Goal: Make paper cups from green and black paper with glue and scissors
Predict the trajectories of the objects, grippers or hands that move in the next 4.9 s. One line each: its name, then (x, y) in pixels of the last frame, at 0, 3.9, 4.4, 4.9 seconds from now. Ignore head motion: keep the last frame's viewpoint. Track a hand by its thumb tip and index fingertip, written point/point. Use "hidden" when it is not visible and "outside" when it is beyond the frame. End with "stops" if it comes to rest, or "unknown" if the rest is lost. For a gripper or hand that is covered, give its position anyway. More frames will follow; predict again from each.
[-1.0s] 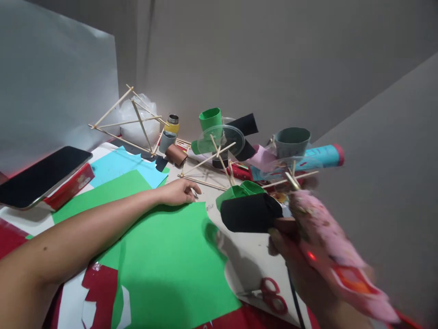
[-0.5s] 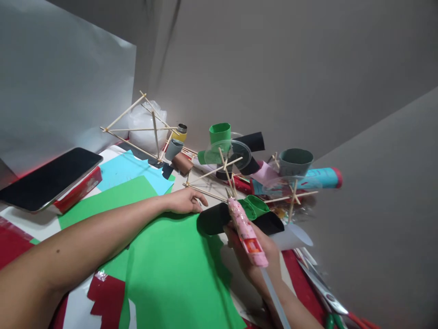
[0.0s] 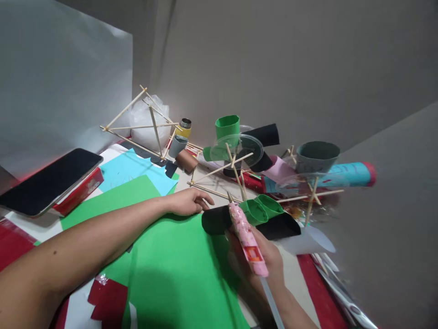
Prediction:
black paper tube: hidden (223, 229) (268, 248) (316, 286)
left hand: (199, 212)/(214, 208) (228, 251)/(218, 241) (290, 256)/(261, 241) (349, 316)/(334, 293)

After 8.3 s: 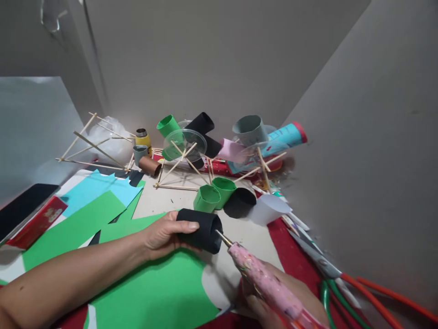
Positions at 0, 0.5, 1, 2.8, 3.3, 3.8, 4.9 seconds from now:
pink hot glue gun: hidden hidden (272, 290) hidden hidden (269, 273) hidden

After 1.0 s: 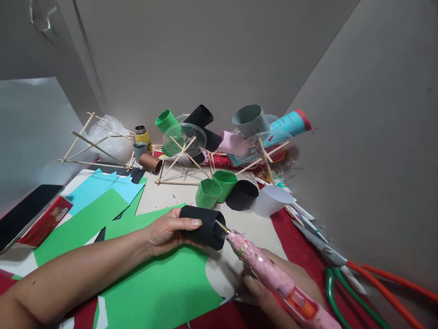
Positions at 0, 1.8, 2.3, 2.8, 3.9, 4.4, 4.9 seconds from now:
black paper tube: (203, 227) (204, 227) (203, 226) (203, 225) (202, 220) (200, 217) (199, 214)
pink hot glue gun: (275, 279) hidden hidden (272, 262) hidden hidden hidden
left hand: (203, 224)/(213, 219) (202, 224)/(210, 220) (201, 223)/(208, 218) (198, 222)/(207, 219) (196, 217)/(204, 215) (192, 214)/(196, 216) (191, 211)/(196, 214)

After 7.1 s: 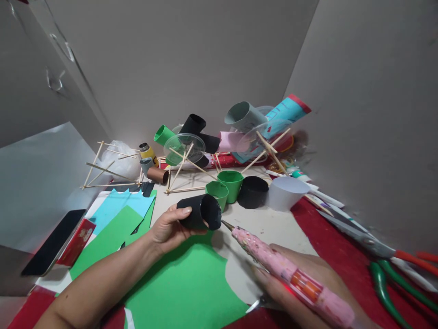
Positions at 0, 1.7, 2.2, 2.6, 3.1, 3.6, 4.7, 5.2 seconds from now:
black paper tube: (199, 212) (208, 220) (210, 220) (210, 219) (210, 220) (209, 220) (207, 216) (207, 214)
left hand: (191, 212)/(197, 213) (211, 224)/(215, 216) (212, 226)/(216, 218) (211, 224)/(215, 217) (211, 226)/(215, 217) (211, 225)/(215, 216) (205, 219)/(207, 211) (204, 220)/(202, 211)

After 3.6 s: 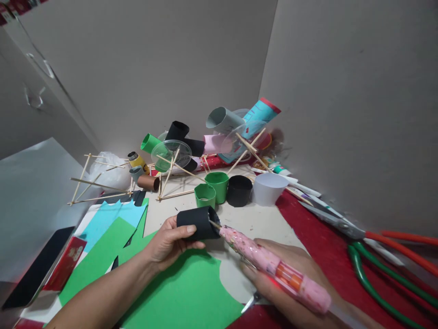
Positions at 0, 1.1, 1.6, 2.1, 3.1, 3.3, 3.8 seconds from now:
left hand: (199, 229)/(204, 219) (194, 224)/(196, 215) (192, 224)/(191, 216) (192, 224)/(192, 215) (192, 224)/(191, 214) stops

